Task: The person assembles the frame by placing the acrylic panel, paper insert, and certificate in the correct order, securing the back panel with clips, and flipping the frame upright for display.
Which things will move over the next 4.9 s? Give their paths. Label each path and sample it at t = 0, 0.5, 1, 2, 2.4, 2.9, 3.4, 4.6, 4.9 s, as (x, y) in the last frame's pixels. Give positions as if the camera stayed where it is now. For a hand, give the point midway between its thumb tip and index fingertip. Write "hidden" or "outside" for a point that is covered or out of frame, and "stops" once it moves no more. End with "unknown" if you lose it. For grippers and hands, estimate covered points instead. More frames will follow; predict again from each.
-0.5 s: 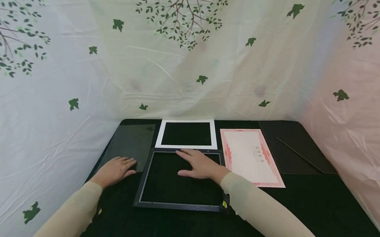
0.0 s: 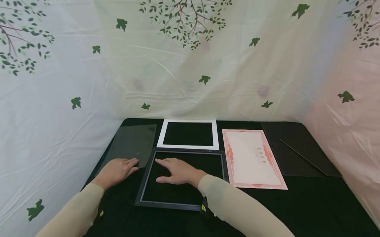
clear acrylic panel: (130, 147) (134, 152) (137, 152) (148, 152) (155, 154) (172, 154) (191, 159) (189, 161) (189, 158)
left hand: (138, 166) (146, 168) (149, 168) (141, 153) unknown
right hand: (157, 169) (150, 170) (154, 166) (172, 158) (183, 153) (208, 146) (230, 145) (227, 141) (219, 139)

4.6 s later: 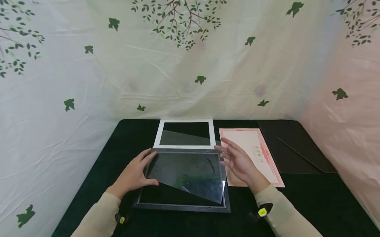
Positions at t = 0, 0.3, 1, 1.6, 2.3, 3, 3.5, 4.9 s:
clear acrylic panel: (187, 164) (187, 160) (185, 165) (184, 177) stops
left hand: (159, 167) (158, 165) (157, 172) (152, 174) (153, 176) (153, 179) (153, 179) (166, 190)
right hand: (225, 142) (217, 140) (212, 152) (211, 158) (208, 160) (209, 161) (213, 163) (208, 185)

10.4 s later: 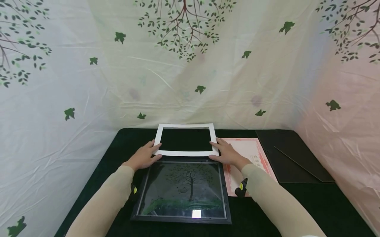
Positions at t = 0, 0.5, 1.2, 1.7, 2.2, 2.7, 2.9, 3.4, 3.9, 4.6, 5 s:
white paper mat insert: (186, 140) (187, 142) (189, 149) (187, 161) (186, 167) (185, 171) stops
left hand: (162, 150) (162, 155) (162, 166) (158, 177) (157, 184) (155, 171) (157, 166) (158, 163) (158, 163) unknown

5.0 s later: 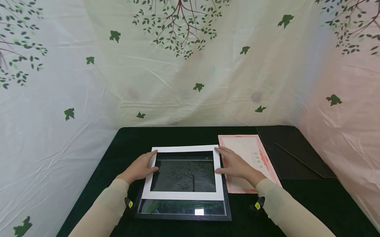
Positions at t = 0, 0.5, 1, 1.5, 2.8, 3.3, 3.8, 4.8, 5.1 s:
white paper mat insert: (185, 172) (184, 174) (183, 179) (183, 183) stops
left hand: (158, 159) (156, 161) (154, 166) (154, 169) (156, 178) (156, 179) (155, 180) (237, 181) (244, 186)
right hand: (216, 160) (216, 160) (216, 165) (216, 169) (215, 181) unknown

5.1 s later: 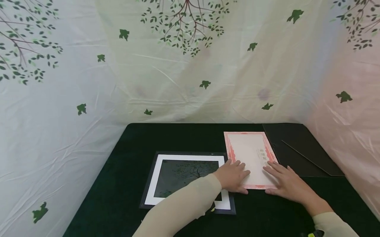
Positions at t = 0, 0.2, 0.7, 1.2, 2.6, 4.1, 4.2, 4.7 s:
pink-bordered certificate: (252, 159) (252, 159) (252, 160) (251, 158) (246, 154) (212, 151) (210, 151) (203, 149)
left hand: (249, 182) (249, 184) (246, 187) (247, 185) (231, 160) (204, 155) (202, 154) (201, 152)
right hand: (264, 180) (265, 181) (263, 183) (261, 182) (262, 170) (233, 172) (231, 169) (224, 159)

